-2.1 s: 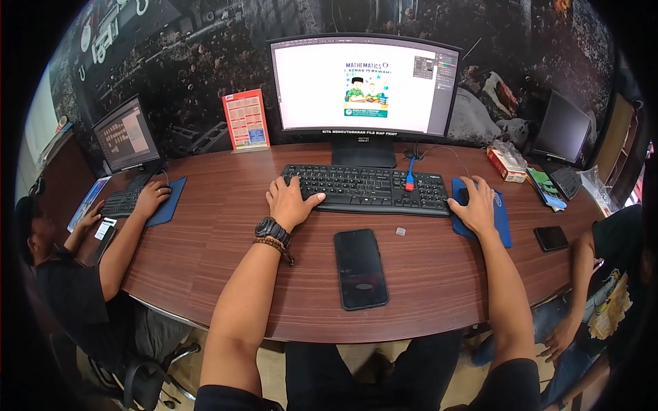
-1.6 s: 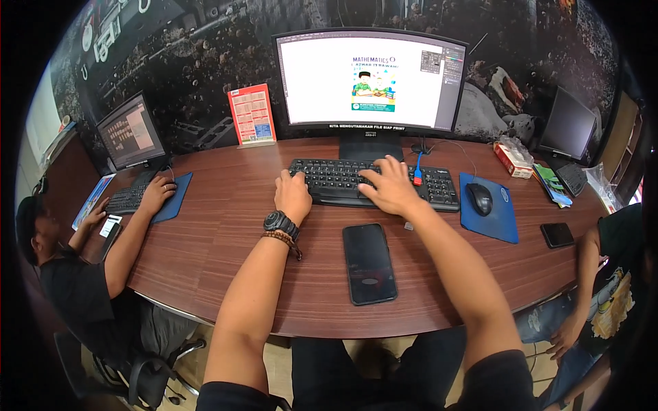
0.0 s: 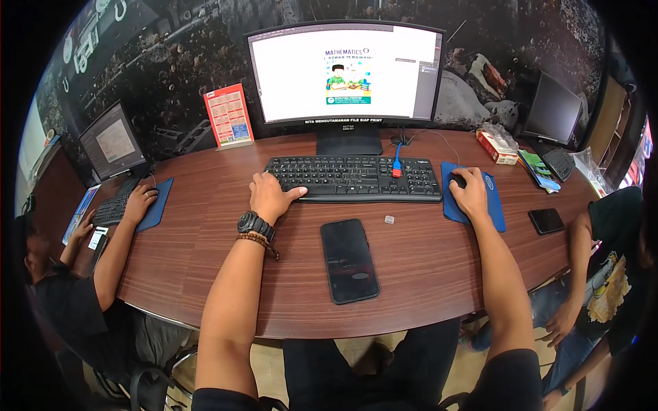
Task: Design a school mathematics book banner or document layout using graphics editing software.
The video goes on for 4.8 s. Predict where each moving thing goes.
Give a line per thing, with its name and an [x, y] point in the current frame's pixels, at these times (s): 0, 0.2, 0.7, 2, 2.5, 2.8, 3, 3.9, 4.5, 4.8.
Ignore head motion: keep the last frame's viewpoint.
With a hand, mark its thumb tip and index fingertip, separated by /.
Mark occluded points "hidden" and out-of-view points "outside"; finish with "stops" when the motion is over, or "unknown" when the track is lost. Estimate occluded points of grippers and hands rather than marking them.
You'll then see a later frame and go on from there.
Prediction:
left hand: [304, 191]/[269, 181] [304, 192]/[268, 181] [305, 192]/[269, 182] [302, 191]/[271, 166] stops
right hand: [454, 182]/[456, 172] [455, 183]/[456, 172] [454, 182]/[456, 172] [428, 184]/[433, 183] [422, 185]/[422, 179] [416, 180]/[418, 168] [420, 178]/[423, 165] [423, 183]/[422, 174] [424, 182]/[421, 175] [432, 175]/[428, 165]

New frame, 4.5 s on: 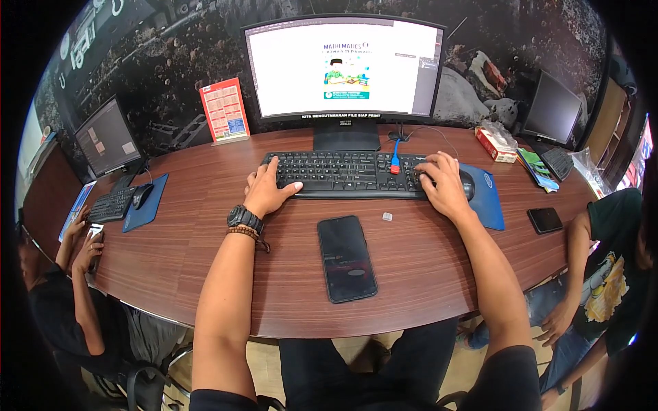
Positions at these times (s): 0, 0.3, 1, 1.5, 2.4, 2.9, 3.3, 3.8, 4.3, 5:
right hand: [422, 178]/[419, 171] [430, 171]/[426, 161] [419, 181]/[414, 173] [429, 176]/[433, 172] [450, 178]/[452, 168] [450, 179]/[452, 169] [451, 180]/[452, 169] [450, 180]/[452, 168] [408, 171]/[403, 164] [338, 168]/[340, 163]

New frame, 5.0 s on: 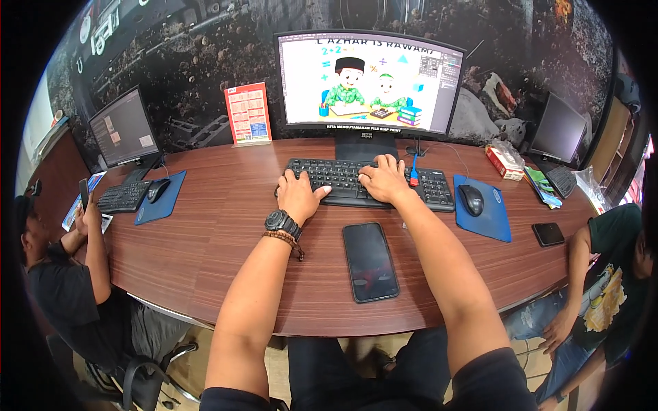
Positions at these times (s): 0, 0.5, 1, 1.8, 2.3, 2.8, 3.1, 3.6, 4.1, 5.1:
left hand: [327, 188]/[303, 177] [326, 188]/[303, 178] [320, 188]/[298, 183] [308, 185]/[311, 175] [299, 188]/[303, 174] [301, 188]/[304, 177] [318, 183]/[302, 171] [325, 186]/[319, 178] [298, 183]/[299, 172] [314, 180]/[300, 168]
right hand: [360, 178]/[361, 174] [416, 175]/[416, 168] [461, 195]/[464, 186] [448, 188]/[449, 178] [350, 182]/[352, 174] [458, 189]/[462, 180] [452, 196]/[464, 178] [460, 193]/[465, 183] [430, 188]/[430, 175] [460, 190]/[462, 182]

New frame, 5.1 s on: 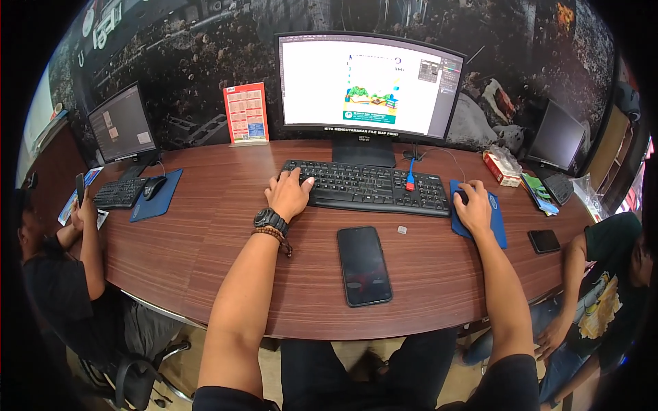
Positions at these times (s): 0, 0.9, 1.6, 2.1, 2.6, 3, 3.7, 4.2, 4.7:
left hand: [311, 181]/[298, 170] [324, 189]/[301, 168] [327, 197]/[298, 171] [328, 197]/[299, 167] unknown
right hand: [457, 195]/[460, 187] [459, 200]/[461, 190] [442, 200]/[439, 195] [436, 200]/[431, 196] [440, 201]/[427, 190] [456, 195]/[451, 194] [458, 202]/[459, 191] stops

